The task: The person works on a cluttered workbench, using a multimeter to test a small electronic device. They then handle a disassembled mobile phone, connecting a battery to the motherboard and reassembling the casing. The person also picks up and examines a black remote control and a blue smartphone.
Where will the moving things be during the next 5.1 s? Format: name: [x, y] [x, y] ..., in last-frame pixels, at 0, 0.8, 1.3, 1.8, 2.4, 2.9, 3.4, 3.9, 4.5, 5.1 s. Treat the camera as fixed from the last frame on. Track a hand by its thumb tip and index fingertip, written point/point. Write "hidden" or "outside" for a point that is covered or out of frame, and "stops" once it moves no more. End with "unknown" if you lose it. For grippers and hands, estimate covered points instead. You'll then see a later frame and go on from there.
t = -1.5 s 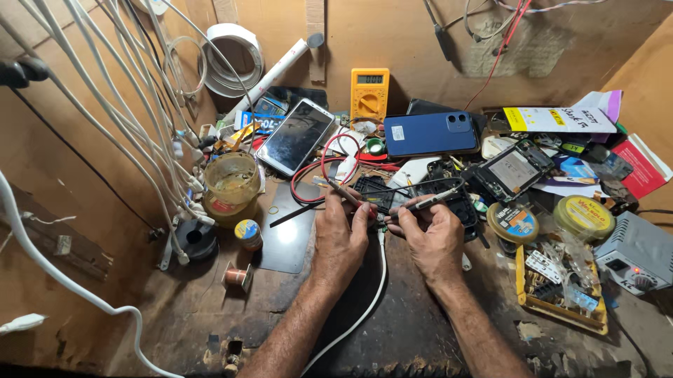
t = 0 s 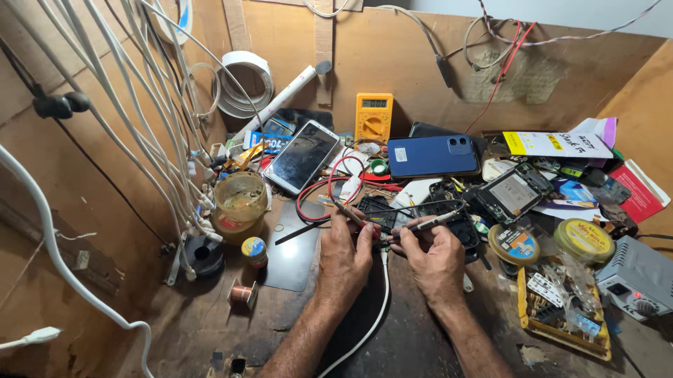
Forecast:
red multimeter probe: [354, 218] [357, 218] [316, 181] [314, 194] stops
black multimeter probe: [427, 224] [365, 198] [326, 182] [333, 195] stops
white charging cable: [376, 322] [376, 322] [376, 322] [376, 322] [376, 322] [376, 322] [376, 322] [359, 333] [367, 337] [385, 323]
phone motherboard with screen: [384, 240] [384, 240] [384, 240] [376, 237] [381, 220] [385, 206] [365, 228] [362, 230] [347, 188] [400, 235]
black phone rear housing: [461, 224] [461, 224] [461, 224] [461, 224] [461, 224] [461, 224] [461, 224] [461, 224] [461, 224] [452, 212]
black phone front cover with keypad: [382, 212] [382, 212] [382, 212] [379, 214] [400, 212] [409, 214] [396, 224] [382, 212] stops
left hand: [367, 226]/[360, 215] [379, 220]/[366, 220] [336, 186]/[308, 176] [375, 237]/[361, 222] [387, 225]/[361, 202] [378, 217]/[366, 208] [358, 212]/[359, 208] [359, 208]/[358, 205] [350, 186]/[349, 180] [402, 239]/[401, 224]
right hand: [404, 230]/[405, 226] [384, 238]/[382, 223] [401, 221]/[401, 212] [387, 235]/[396, 202] [396, 230]/[416, 208] [402, 229]/[422, 212] [389, 234]/[406, 214] [363, 248]/[364, 266] [372, 247]/[368, 261] [430, 224]/[433, 218]

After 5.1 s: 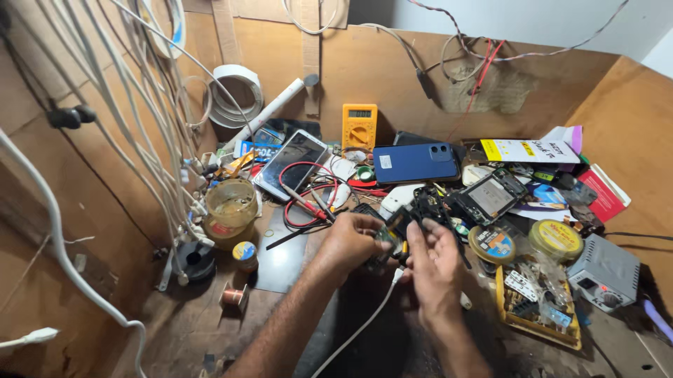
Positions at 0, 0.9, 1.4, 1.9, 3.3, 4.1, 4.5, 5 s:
phone motherboard with screen: [387, 239] [452, 224] [481, 217] [369, 236] [327, 235] [337, 237] [333, 242] [334, 242]
black phone rear housing: [429, 215] [472, 251] [487, 246] [373, 240] [338, 242] [340, 246] stops
left hand: [390, 244]/[388, 230] [430, 212]/[427, 186] [429, 190]/[420, 180] [339, 228]/[340, 217] [315, 235]/[324, 223] [323, 237]/[319, 231] [327, 241]/[325, 232] [327, 240]/[325, 232]
right hand: [415, 229]/[418, 223] [478, 227]/[460, 243] [500, 227]/[482, 226] [417, 225]/[405, 216] [337, 250]/[337, 225] [361, 242]/[366, 223] [362, 240]/[363, 220] [366, 238]/[368, 217]

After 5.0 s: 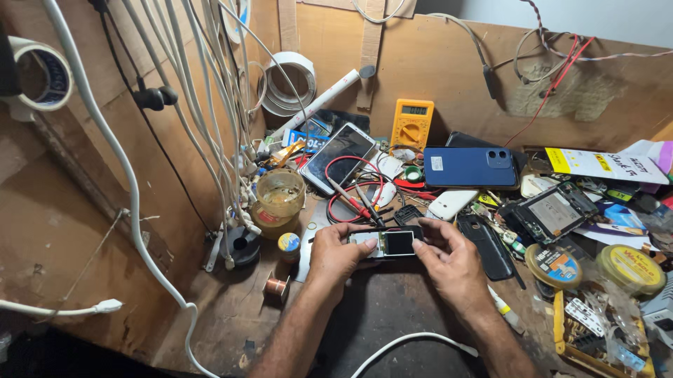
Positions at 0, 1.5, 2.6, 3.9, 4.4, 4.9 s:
left hand: [375, 241]/[372, 232] [373, 240]/[372, 233] [381, 250]/[387, 234] [381, 246]/[385, 231] [380, 246]/[382, 231] [383, 243]/[388, 235]
right hand: [416, 243]/[419, 221] [404, 240]/[406, 231] [397, 243]/[402, 234] [388, 246]/[409, 225] [402, 236]/[413, 226] [408, 216]/[409, 206]

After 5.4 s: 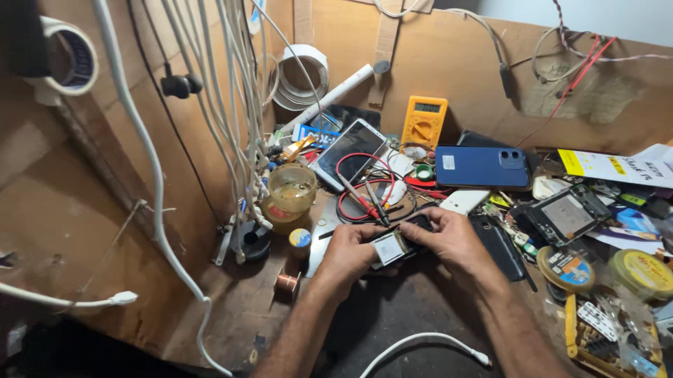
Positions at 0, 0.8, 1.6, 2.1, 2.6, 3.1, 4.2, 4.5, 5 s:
phone motherboard with screen: [396, 244] [388, 244] [389, 246] [392, 239] [393, 238] [392, 236] [422, 239] [424, 244] [409, 227]
black phone rear housing: [405, 247] [395, 256] [403, 247] [398, 245] [397, 244] [396, 243] [430, 244] [431, 246] [412, 228]
right hand: [403, 227]/[399, 217] [407, 238]/[402, 226] [385, 265]/[404, 215] [418, 228]/[429, 218] [411, 236]/[422, 204] [418, 228]/[425, 208] [425, 217]/[422, 215] [424, 222]/[419, 220] [411, 232]/[409, 232]

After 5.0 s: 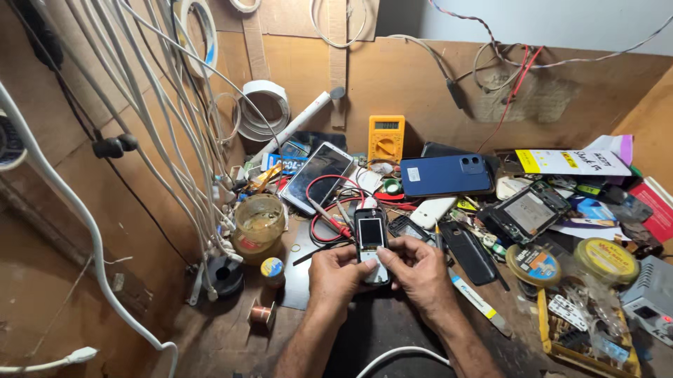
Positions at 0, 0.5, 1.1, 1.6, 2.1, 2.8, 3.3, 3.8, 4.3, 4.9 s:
phone motherboard with screen: [371, 248] [367, 247] [384, 284] [383, 282] [381, 283] [388, 292] [388, 292] hidden hidden [390, 258]
black phone rear housing: [372, 250] [368, 249] [383, 288] [383, 286] [380, 287] [387, 297] [387, 297] [362, 274] [365, 278] [394, 261]
black phone front cover with keypad: [406, 230] [406, 230] [406, 230] [409, 239] [408, 224] [384, 253] [417, 259] [368, 262] [372, 267] [398, 248]
left hand: [373, 261]/[373, 251] [371, 263]/[371, 252] [345, 252]/[347, 247] [357, 259]/[355, 249] [349, 257]/[350, 249] [373, 239]/[362, 220] [354, 247]/[351, 233] [345, 254]/[344, 245] [355, 256]/[352, 244] [374, 243]/[376, 229]
right hand: [381, 250]/[381, 250] [379, 258]/[378, 249] [402, 283]/[399, 271] [411, 254]/[423, 231] [409, 240]/[424, 215] [388, 270]/[405, 229] [429, 240]/[410, 244] [370, 281]/[377, 249] [369, 291]/[375, 255] [405, 260]/[401, 247]

